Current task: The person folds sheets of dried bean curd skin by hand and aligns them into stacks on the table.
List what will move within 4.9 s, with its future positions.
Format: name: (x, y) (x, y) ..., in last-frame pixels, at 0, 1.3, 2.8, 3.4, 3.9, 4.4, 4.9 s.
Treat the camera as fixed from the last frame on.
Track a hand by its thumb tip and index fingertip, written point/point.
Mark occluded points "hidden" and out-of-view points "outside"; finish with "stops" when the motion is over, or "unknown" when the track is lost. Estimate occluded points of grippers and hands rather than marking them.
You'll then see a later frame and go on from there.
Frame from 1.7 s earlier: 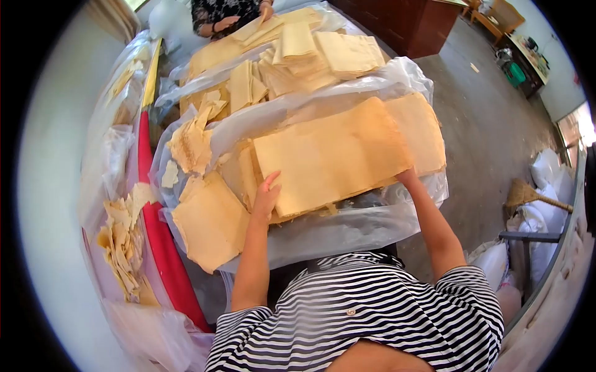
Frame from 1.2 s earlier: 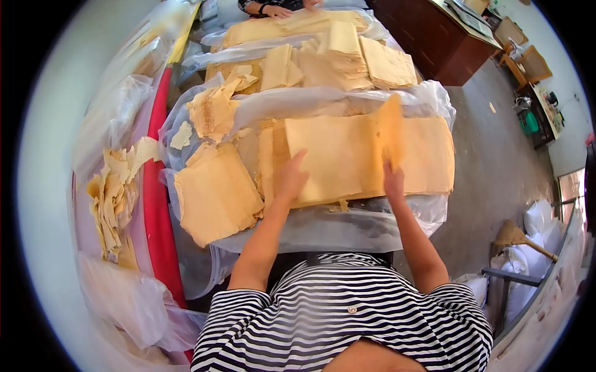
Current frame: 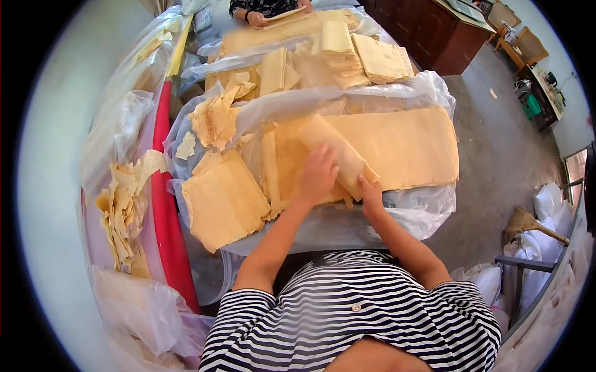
dried bean curd sheet: (339, 153) (287, 72) (292, 66) stops
torn bean curd scrap: (328, 108) (328, 108) (302, 117) (327, 144) (331, 168) (343, 174) (334, 166)
left hand: (337, 167)/(336, 149) (292, 158)/(282, 145) (294, 158)/(284, 147) (308, 152)/(306, 145) (314, 175)/(315, 171) (328, 192)/(329, 187) (337, 187)/(336, 174)
right hand: (359, 176)/(358, 171) (308, 73)/(308, 79) (319, 104)/(318, 106) (346, 137)/(346, 135) (339, 171)/(343, 149) (348, 139)/(348, 140) (327, 135)/(326, 132)

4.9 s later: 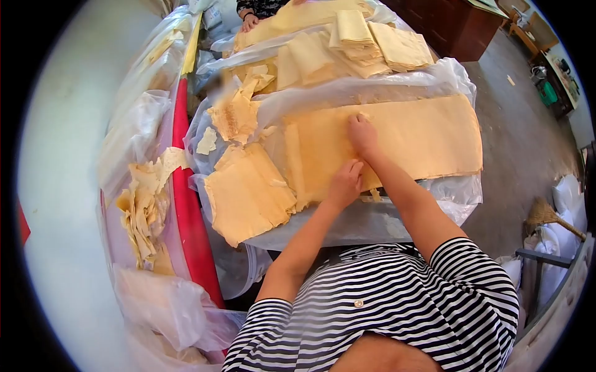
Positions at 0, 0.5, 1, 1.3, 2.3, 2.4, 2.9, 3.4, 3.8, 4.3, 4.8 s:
dried bean curd sheet: (386, 141) (386, 141) (360, 151) (375, 146) (392, 143) (392, 139) (400, 136) (397, 139) (407, 136) (403, 138) (393, 137)
torn bean curd scrap: (359, 156) (358, 161) (365, 141) (365, 141) (365, 141) (365, 141) (365, 141) (365, 141) (365, 141) (365, 141) hidden
left hand: (363, 178)/(363, 165) (355, 173)/(351, 151) (301, 171)/(295, 164) (303, 163)/(296, 157) (302, 136)/(302, 138) (308, 136)/(308, 137) (351, 191)/(341, 162) (347, 172)/(330, 156) (355, 171)/(351, 145) (359, 162)/(352, 142) (350, 169)/(340, 150)
right hand: (351, 125)/(350, 122) (354, 144)/(351, 135) (351, 147)/(354, 127) unknown

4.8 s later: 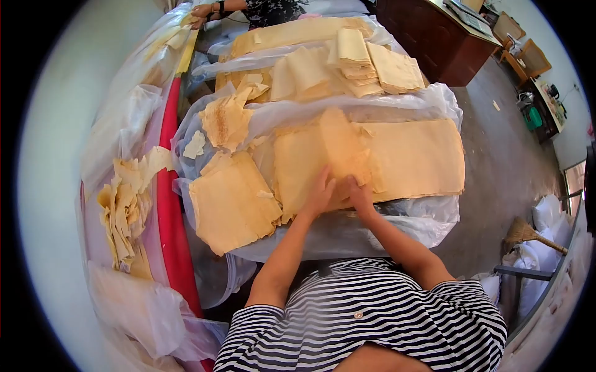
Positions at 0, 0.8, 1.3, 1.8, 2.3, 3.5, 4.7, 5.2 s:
dried bean curd sheet: (382, 156) (407, 158) (406, 157) (406, 158) (408, 159) (408, 157) (406, 155) (409, 147)
left hand: (338, 184)/(328, 165) (380, 178)/(383, 161) (377, 175)/(377, 163) (353, 131)/(346, 128) (363, 130)/(359, 130) (372, 163)/(366, 164) (383, 164)/(385, 170) (369, 171)/(370, 154)
right hand: (348, 178)/(348, 175) (402, 182)/(401, 181) (384, 161)/(384, 149) unknown

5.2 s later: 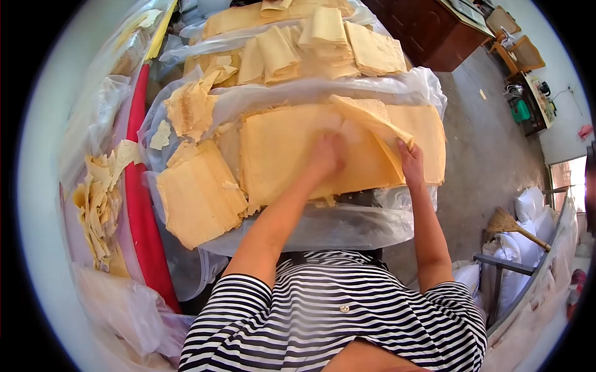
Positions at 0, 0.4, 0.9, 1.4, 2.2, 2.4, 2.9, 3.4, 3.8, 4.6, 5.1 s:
dried bean curd sheet: (386, 133) (386, 134) (406, 125) (384, 145) (389, 139) (376, 146) (336, 156) (332, 154) (319, 154) (309, 148) (302, 158)
left hand: (341, 159)/(342, 140) (347, 120)/(343, 114) (339, 127)/(337, 123) (341, 148)/(340, 144) (343, 135)/(343, 125) (308, 154)/(308, 145) (272, 170)/(270, 162) (280, 168)/(276, 159) (286, 170)/(268, 152) (282, 162)/(275, 147) (306, 182)/(298, 169)
right hand: (398, 141)/(393, 145) (393, 144)/(389, 149) (432, 138)/(424, 136) (361, 180)/(358, 166) (387, 144)/(398, 129) (393, 147)/(406, 132) (410, 137)/(416, 130) (392, 179)/(399, 164) (365, 181)/(369, 157) (318, 187)/(306, 171) (316, 196)/(322, 184)

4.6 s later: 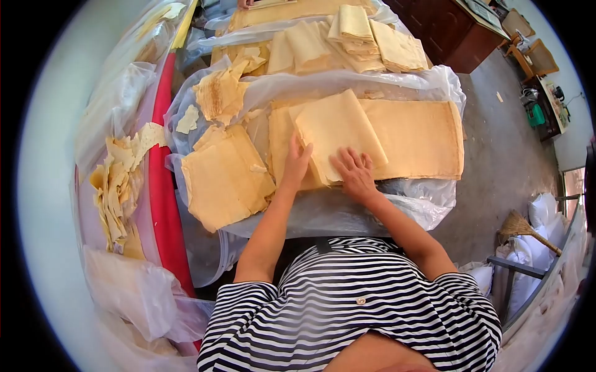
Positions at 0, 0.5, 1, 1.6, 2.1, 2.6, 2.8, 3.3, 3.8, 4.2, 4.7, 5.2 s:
dried bean curd sheet: (339, 135) (332, 144) (344, 139) (345, 136) (330, 136) (299, 33) (317, 37) (313, 41) stops
dried bean curd sheet: (405, 139) (405, 139) (405, 139) (405, 139) (405, 139) (405, 139) (405, 139) (405, 139) (405, 139) (354, 146) (378, 138) (394, 133)
left hand: (312, 147)/(305, 133) (336, 166)/(328, 154) (352, 141)/(354, 122) (349, 131)/(344, 111) (301, 123)/(289, 109) (294, 124)/(282, 115) (295, 124)/(283, 115) (291, 132)/(285, 121) (276, 159)/(270, 151) (285, 168)/(279, 159) (302, 149)/(305, 146) (348, 160)/(354, 155)
right hand: (346, 173)/(335, 157) (344, 181)/(350, 170) (370, 148)/(366, 154) (357, 156)/(366, 135) (357, 146)/(358, 143) (321, 37)/(321, 37) (333, 40)/(340, 33) (321, 138)/(320, 118) (306, 188)/(306, 159) (308, 185)/(308, 165) (347, 144)/(342, 152) (337, 161)/(336, 144)

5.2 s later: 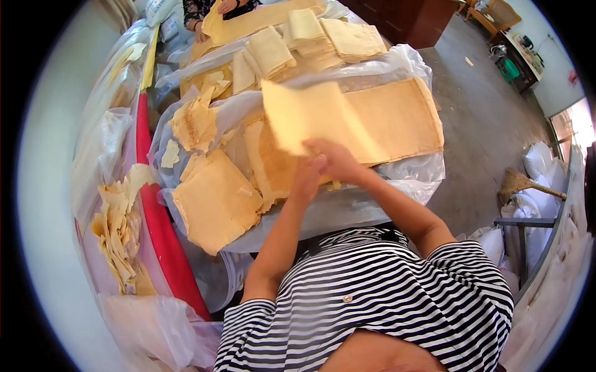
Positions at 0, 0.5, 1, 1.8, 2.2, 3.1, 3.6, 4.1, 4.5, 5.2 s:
dried bean curd sheet: (354, 121) (360, 120) (328, 97) (326, 141) (324, 141) (293, 153) (298, 151) (311, 144) (305, 143) (332, 136)
left hand: (322, 158)/(328, 152) (321, 118)/(325, 114) (269, 98)/(264, 86) (252, 224)/(233, 205) (245, 225)/(231, 207) (329, 178)/(326, 160) (255, 184)/(245, 176) (308, 201)/(293, 181) (278, 172)/(277, 172) (343, 171)/(346, 147)
right hand: (311, 161)/(307, 146) (360, 157)/(366, 149) (390, 126)/(390, 120) (411, 124)/(411, 111) (395, 118)/(398, 102) (338, 147)/(340, 138) (359, 143)/(356, 131) (366, 147)/(363, 136) (369, 147)/(365, 136) (361, 152)/(360, 139)

